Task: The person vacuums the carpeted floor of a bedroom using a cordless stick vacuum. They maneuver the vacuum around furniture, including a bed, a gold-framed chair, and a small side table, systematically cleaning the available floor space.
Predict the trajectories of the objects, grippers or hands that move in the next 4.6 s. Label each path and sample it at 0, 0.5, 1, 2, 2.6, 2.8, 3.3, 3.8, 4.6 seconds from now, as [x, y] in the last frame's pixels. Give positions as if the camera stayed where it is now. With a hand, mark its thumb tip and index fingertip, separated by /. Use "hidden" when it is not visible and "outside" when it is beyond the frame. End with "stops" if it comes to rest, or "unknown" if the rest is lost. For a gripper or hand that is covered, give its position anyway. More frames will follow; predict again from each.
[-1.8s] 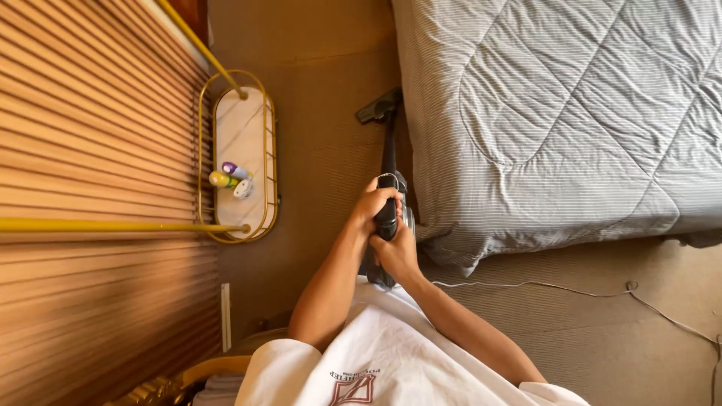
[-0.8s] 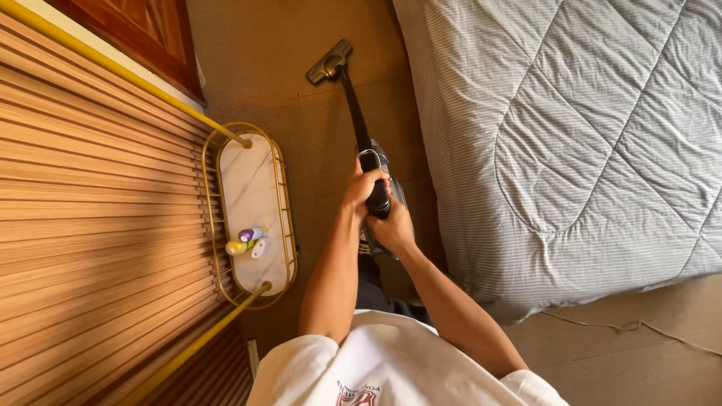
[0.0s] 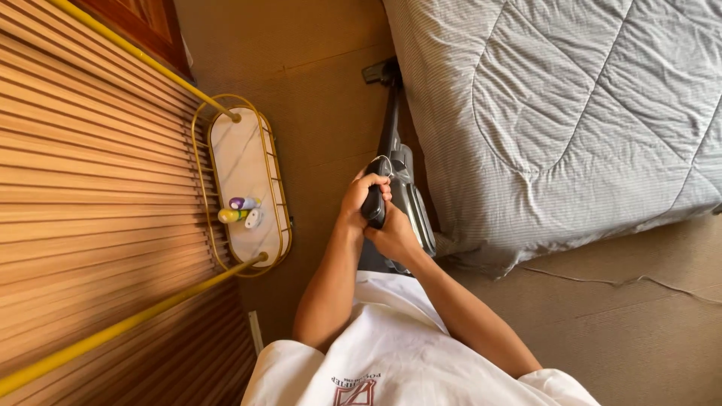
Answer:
black and gray stick vacuum: [389, 149] [362, 44] [349, 24] [315, 143] [256, 69] [272, 92] [291, 123] [228, 70] [280, 93]
left hand: [388, 179]/[382, 163] [371, 73]/[365, 66] [363, 49]/[357, 45] [334, 173]/[322, 165] [273, 89]/[268, 89] [291, 112]/[283, 110] [315, 140]/[303, 139] [248, 91]/[238, 89] [299, 118]/[289, 112]
right hand: [366, 233]/[373, 219] [358, 125]/[366, 118] [353, 100]/[355, 95] [332, 231]/[337, 219] [271, 130]/[276, 126] [291, 157]/[296, 149] [316, 186]/[321, 164] [263, 132]/[265, 117] [290, 161]/[300, 144]

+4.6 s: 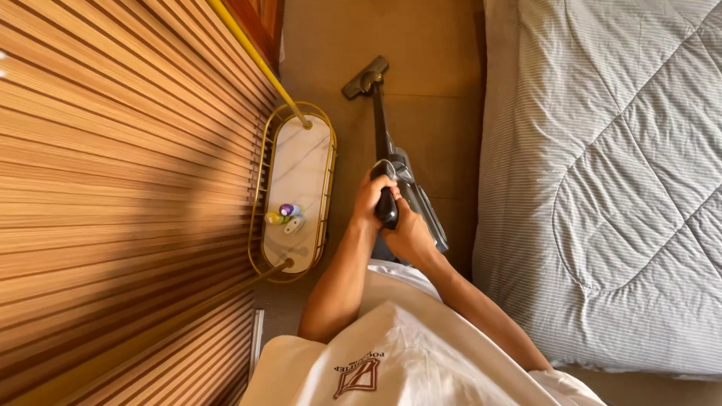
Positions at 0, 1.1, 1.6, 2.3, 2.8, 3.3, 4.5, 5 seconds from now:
black and gray stick vacuum: [388, 156] [359, 61] [406, 109] outside outside [452, 52] outside outside
left hand: [396, 181]/[386, 171] [378, 84]/[367, 76] [405, 139]/[402, 125] [399, 6]/[393, 2] outside [453, 89]/[435, 74] outside outside
right hand: [379, 226]/[391, 210] [359, 120]/[368, 109] [376, 177]/[383, 168] [379, 40]/[385, 39] [387, 27]/[392, 26] [412, 117]/[420, 113] outside [437, 10]/[444, 14]

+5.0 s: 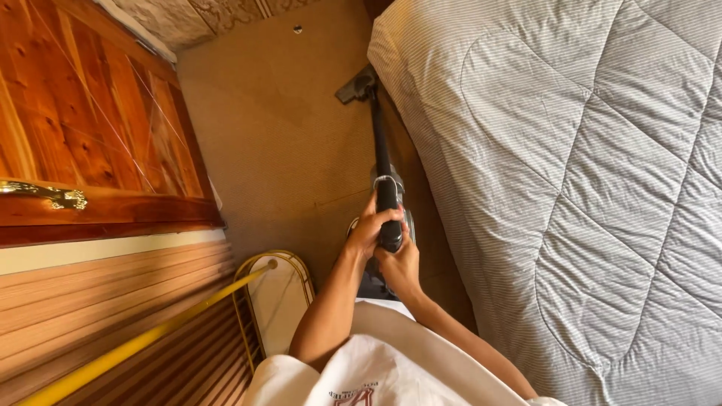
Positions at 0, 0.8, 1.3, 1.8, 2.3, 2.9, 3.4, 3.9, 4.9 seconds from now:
black and gray stick vacuum: [385, 173] [343, 73] [359, 100] [370, 87] [358, 36] [336, 35] [322, 44] [332, 40] [290, 113]
left hand: [405, 215]/[396, 194] [359, 105]/[352, 90] [372, 144]/[367, 126] [377, 126]/[372, 116] [375, 69]/[369, 61] [354, 68]/[349, 60] [331, 84]/[328, 70] [346, 66]/[342, 60] [304, 138]/[306, 137]
right hand: [376, 249]/[383, 240] [340, 150]/[342, 147] [344, 169]/[345, 169] [361, 169]/[364, 161] [357, 111]/[362, 105] [335, 110]/[340, 109] [312, 125]/[314, 123] [334, 113]/[340, 104] [309, 189]/[314, 180]

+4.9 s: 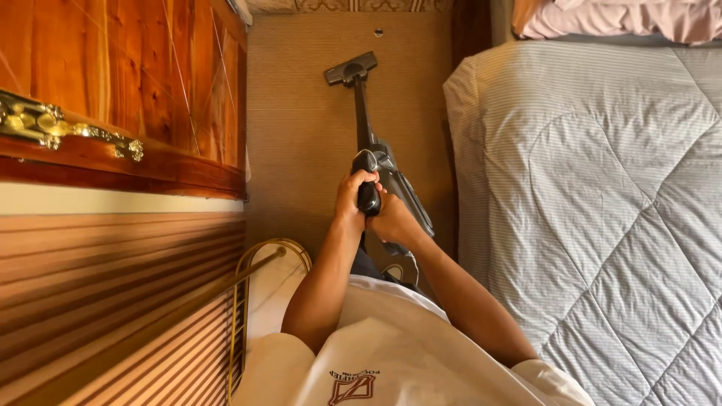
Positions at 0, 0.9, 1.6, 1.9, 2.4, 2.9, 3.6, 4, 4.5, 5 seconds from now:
black and gray stick vacuum: [371, 149] [342, 109] [343, 118] [320, 81] [311, 79] [312, 116] [305, 102] [329, 131] [299, 85] [332, 130]
left hand: [378, 178]/[378, 175] [350, 137]/[348, 134] [357, 148]/[350, 143] [333, 111]/[328, 106] [327, 110]/[323, 107] [328, 151]/[322, 145] [324, 128]/[317, 121] [348, 165]/[338, 151] [322, 107]/[313, 97] [353, 154]/[343, 145]
right hand: [365, 226]/[371, 217] [335, 180]/[342, 179] [348, 195]/[355, 188] [326, 159]/[334, 155] [318, 150]/[326, 146] [325, 197]/[333, 189] [324, 172]/[329, 162] [338, 211]/[346, 200] [310, 144]/[318, 139] [345, 196]/[341, 192]

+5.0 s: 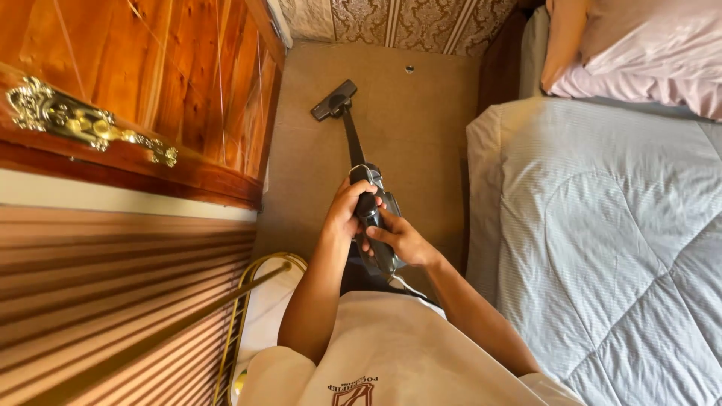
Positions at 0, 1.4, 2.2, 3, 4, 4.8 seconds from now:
black and gray stick vacuum: [361, 166] [356, 160] [360, 164] [356, 134] [366, 193] [362, 224]
left hand: [377, 191]/[369, 180] [372, 189]/[364, 179] [374, 190]/[369, 182] [365, 162]/[361, 156] [380, 209]/[375, 203] [377, 247]/[370, 238]
right hand: [366, 232]/[362, 227] [344, 218]/[363, 215] [340, 223]/[362, 222] [334, 189]/[356, 190] [374, 250]/[369, 247] [362, 308]/[381, 279]

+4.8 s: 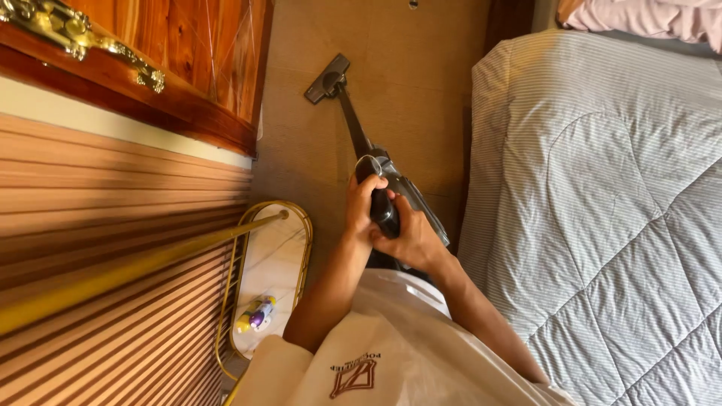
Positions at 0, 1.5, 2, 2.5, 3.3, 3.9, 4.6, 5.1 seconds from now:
black and gray stick vacuum: [369, 156] [380, 229] [366, 225] [384, 272] [375, 269] [485, 249] [469, 122] [447, 74]
left hand: [384, 181]/[376, 173] [399, 230]/[395, 231] [392, 222]/[387, 222] [411, 269]/[396, 261] [403, 264]/[383, 257] [492, 258]/[482, 251] [476, 151]/[467, 141] [445, 106]/[441, 97]
right hand: [369, 238]/[388, 211] [409, 298]/[409, 286] [405, 296]/[406, 280] [434, 335]/[434, 318] [423, 332]/[421, 312] [479, 334]/[490, 319] [449, 197]/[458, 188] [403, 141]/[419, 140]

